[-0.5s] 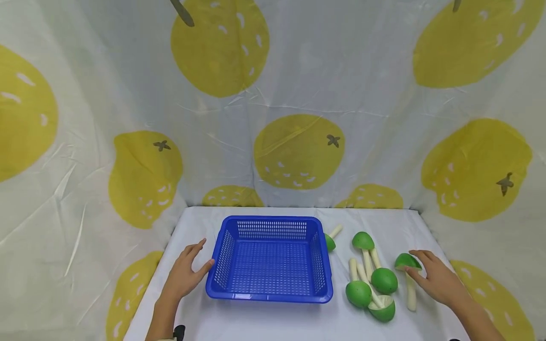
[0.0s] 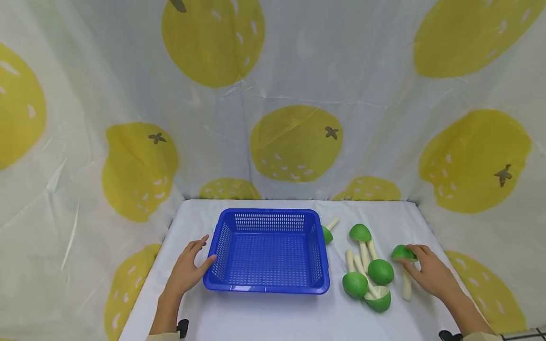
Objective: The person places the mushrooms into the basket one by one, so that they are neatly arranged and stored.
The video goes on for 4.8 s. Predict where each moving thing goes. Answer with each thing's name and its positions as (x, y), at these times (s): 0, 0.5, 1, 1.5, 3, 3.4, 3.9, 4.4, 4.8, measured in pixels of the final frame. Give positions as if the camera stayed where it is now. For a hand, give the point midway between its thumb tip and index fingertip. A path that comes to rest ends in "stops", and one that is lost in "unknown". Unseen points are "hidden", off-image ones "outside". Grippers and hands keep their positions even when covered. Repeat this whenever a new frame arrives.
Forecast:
green-capped toy mushroom: (405, 264) (405, 264) (405, 264) (410, 266) (410, 264) (410, 261) (406, 250) (398, 242) (385, 236)
right hand: (411, 256) (418, 261) (416, 263) (424, 269) (419, 274) (417, 270) (413, 260) (405, 250) (391, 244)

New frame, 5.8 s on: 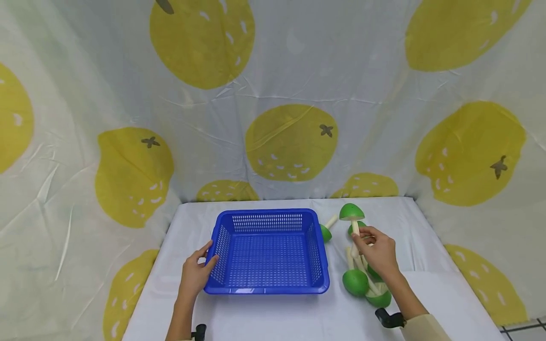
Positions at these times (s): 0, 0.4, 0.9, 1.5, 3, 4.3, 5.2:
green-capped toy mushroom: (355, 226) (348, 225) (340, 225) (334, 225) (290, 228) (256, 235) (249, 239)
right hand: (361, 234) (353, 233) (346, 233) (339, 233) (295, 235) (261, 242) (254, 246)

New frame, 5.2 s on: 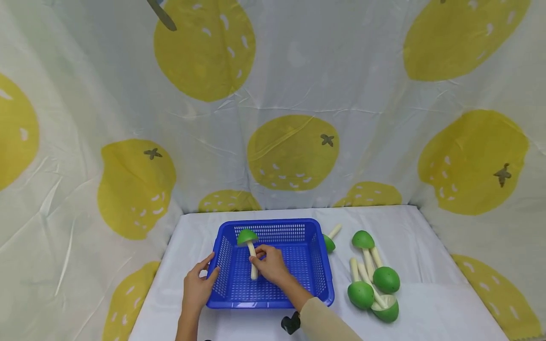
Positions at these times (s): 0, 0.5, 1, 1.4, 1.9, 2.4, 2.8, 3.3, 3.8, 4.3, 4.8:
right hand: (257, 257) (255, 260) (253, 263) (252, 267) (252, 269) (255, 266) (261, 264) (275, 254) (288, 247) (310, 239) (338, 231)

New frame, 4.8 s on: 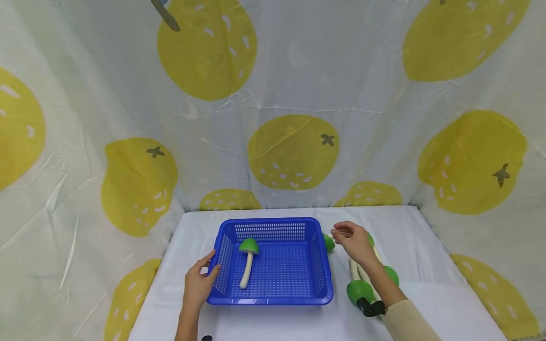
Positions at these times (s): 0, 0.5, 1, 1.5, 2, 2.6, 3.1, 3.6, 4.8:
green-capped toy mushroom: (367, 251) (367, 251) (367, 251) (367, 251) (367, 251) (366, 252) (365, 252) (367, 251) (361, 234)
right hand: (338, 230) (357, 232) (369, 233) (374, 239) (377, 247) (377, 255) (373, 262) (376, 256) (369, 241)

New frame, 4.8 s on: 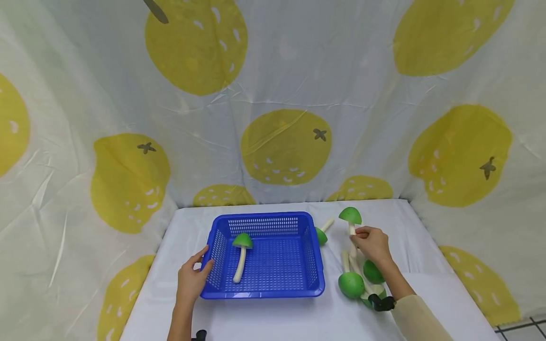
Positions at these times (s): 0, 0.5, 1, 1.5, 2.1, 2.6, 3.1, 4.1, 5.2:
green-capped toy mushroom: (352, 228) (343, 224) (327, 222) (311, 222) (298, 228) (290, 230) (279, 236) (270, 242) (267, 250)
right hand: (360, 234) (350, 230) (333, 228) (318, 229) (304, 235) (296, 238) (286, 243) (277, 250) (274, 260)

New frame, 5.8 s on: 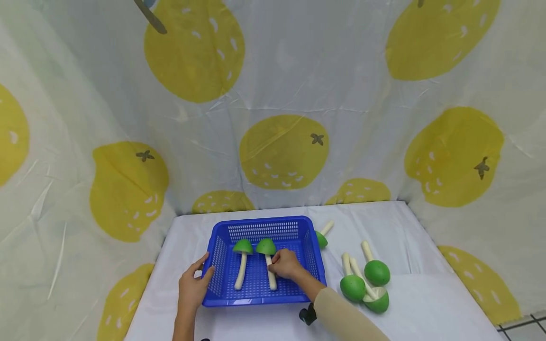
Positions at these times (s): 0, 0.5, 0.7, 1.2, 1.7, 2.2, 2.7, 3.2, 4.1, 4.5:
right hand: (275, 267) (278, 266) (283, 264) (288, 258) (290, 251) (306, 237) (331, 232) (347, 236) (359, 249) (358, 253)

